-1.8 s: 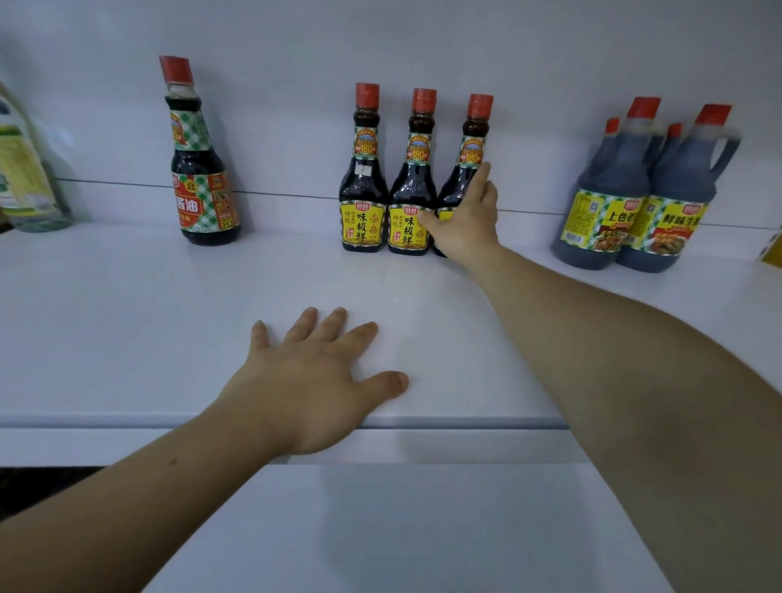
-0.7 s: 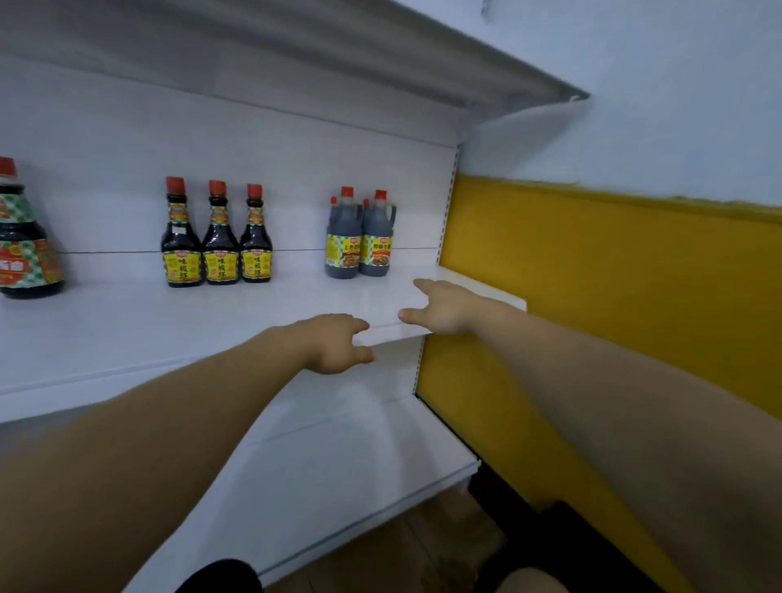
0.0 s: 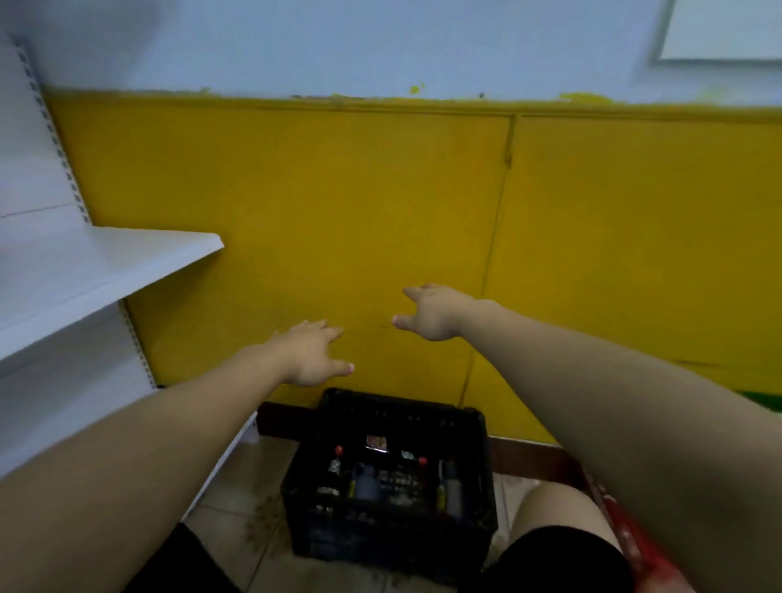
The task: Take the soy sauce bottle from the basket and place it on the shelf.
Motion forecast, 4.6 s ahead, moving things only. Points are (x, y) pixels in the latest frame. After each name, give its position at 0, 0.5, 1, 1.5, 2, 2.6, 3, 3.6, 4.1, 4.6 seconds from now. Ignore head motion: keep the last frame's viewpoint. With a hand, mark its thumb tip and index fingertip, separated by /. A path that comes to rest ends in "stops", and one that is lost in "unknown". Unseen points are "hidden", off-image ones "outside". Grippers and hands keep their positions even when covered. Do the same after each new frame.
light soy sauce jug with handle: (450, 492) (450, 492) (450, 492) (458, 510) (443, 465) (400, 299) (300, 198) outside outside outside
left hand: (355, 366)/(341, 322) (412, 452)/(404, 426) (431, 487)/(421, 476) (465, 522)/(452, 516) (449, 489)/(437, 468) (417, 347)/(397, 303) (305, 269)/(289, 196) (12, 280)/outside outside outside
right hand: (389, 317)/(408, 284) (448, 415)/(464, 399) (439, 457)/(453, 451) (438, 482)/(461, 470) (435, 435)/(455, 424) (387, 268)/(419, 250) (316, 156)/(319, 125) outside/(6, 89) outside outside/(24, 176)

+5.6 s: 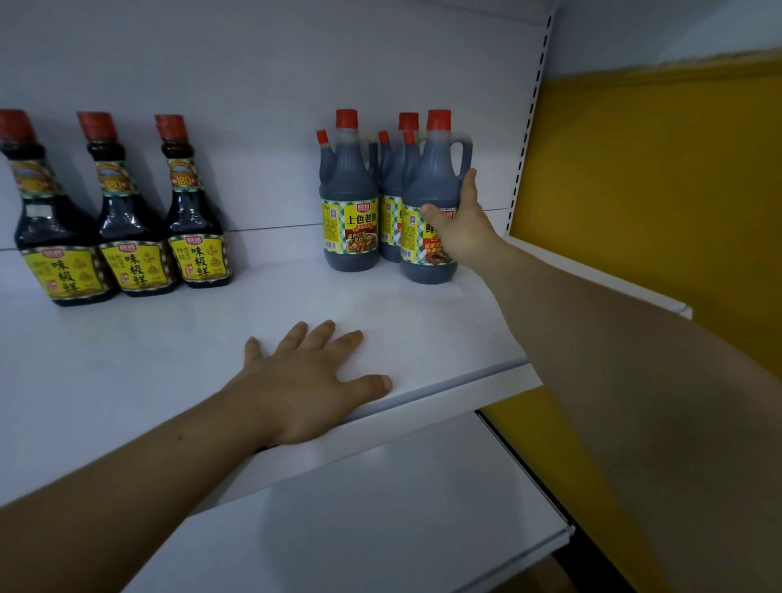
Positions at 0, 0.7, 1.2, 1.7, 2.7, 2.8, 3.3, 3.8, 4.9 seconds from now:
left hand: (383, 376)/(362, 325) (421, 377)/(386, 305) unknown
right hand: (424, 209)/(471, 173) (532, 279)/(586, 238) outside unknown

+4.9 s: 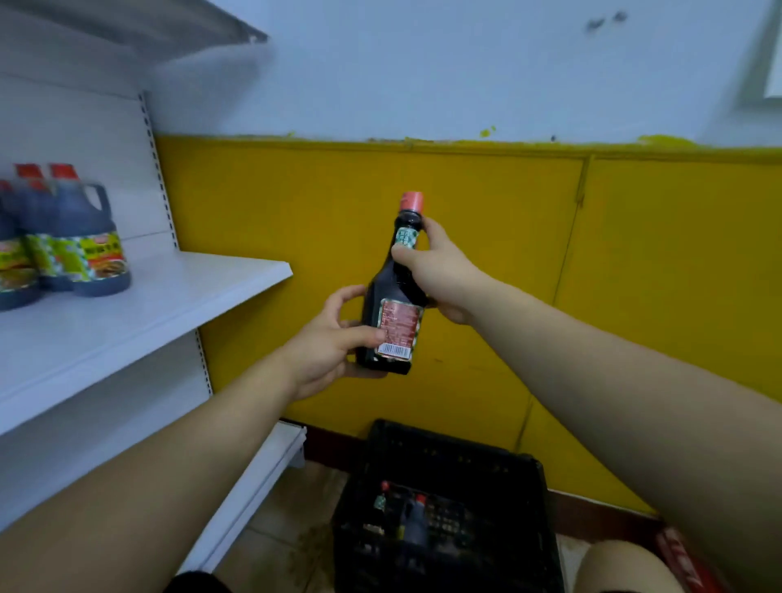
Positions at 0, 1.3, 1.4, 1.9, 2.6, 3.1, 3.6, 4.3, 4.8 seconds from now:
small yellow-label soy sauce bottle: (397, 293) outside outside outside outside outside outside outside outside
left hand: (384, 341)/(376, 293) outside outside outside outside outside outside outside (273, 396)/(247, 343)
right hand: (391, 248)/(409, 219) outside outside outside outside outside outside outside (285, 309)/(301, 272)

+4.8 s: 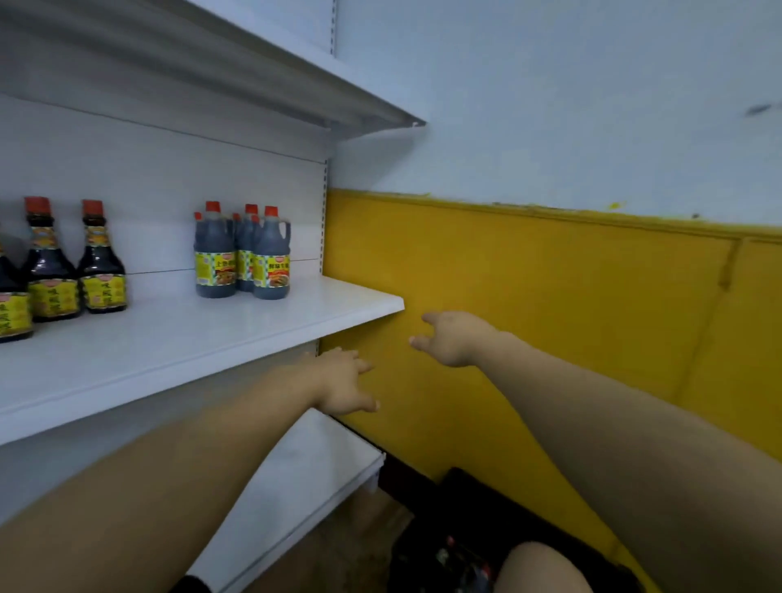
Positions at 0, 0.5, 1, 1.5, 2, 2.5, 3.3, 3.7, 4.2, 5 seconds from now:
dark soy sauce jug with handle: hidden (478, 584) (478, 584) outside outside (510, 506) (460, 281) (353, 252) (214, 265) (253, 264)
left hand: (385, 400)/(373, 356) (453, 484)/(447, 449) (474, 552)/(469, 543) outside/(461, 590) outside (505, 537)/(501, 505) (463, 341)/(449, 274) (370, 314)/(345, 246) (231, 326)/(196, 255) (224, 337)/(208, 322)
right hand: (407, 335)/(425, 310) (491, 438)/(505, 419) (530, 532)/(545, 529) (481, 582)/(489, 592) (465, 565)/(492, 570) (526, 478)/(543, 479) (471, 248)/(506, 220) (336, 222)/(405, 163) (187, 245)/(257, 197) (247, 255)/(268, 232)

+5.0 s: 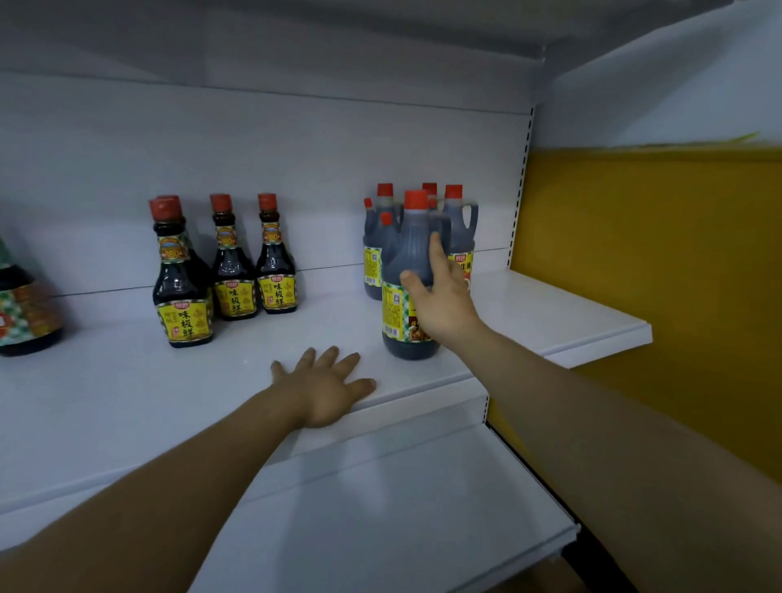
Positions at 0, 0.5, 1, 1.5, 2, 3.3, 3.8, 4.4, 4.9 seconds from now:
light soy sauce jug with handle: (456, 238) (456, 238) (456, 238) (450, 254) stops
dark soy sauce jug with handle: (413, 281) (404, 260) stops
left hand: (372, 378)/(357, 349) (370, 381)/(357, 348) (375, 376)/(357, 348) (424, 295)/(391, 254) (422, 294)/(390, 259) outside/(688, 454) outside outside outside
right hand: (407, 266)/(437, 229) (405, 248)/(426, 229) (400, 253)/(426, 226) (425, 209)/(471, 185) (422, 214)/(462, 190) outside outside outside outside

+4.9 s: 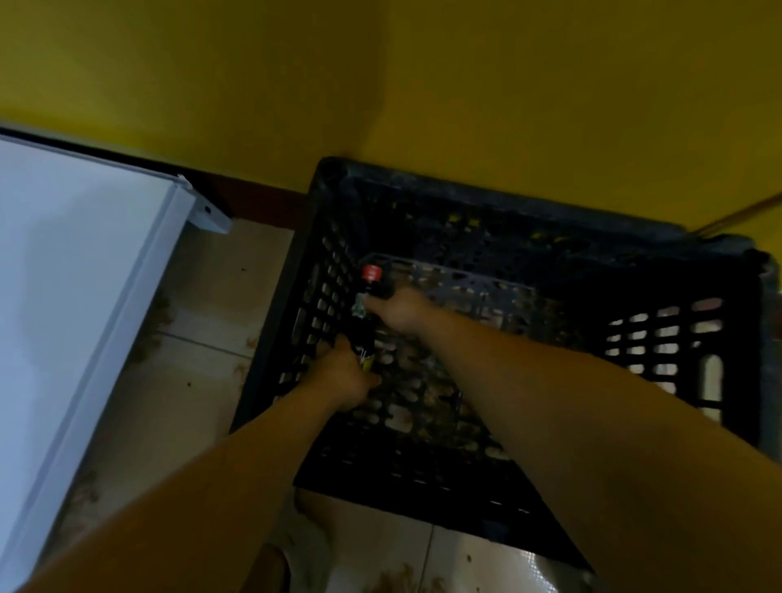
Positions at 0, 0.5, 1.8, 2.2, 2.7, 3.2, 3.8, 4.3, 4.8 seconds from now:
small yellow-label soy sauce bottle: (360, 328) (376, 335) hidden hidden hidden hidden hidden hidden hidden
right hand: (359, 297)/(375, 308) (371, 290)/(376, 292) unknown

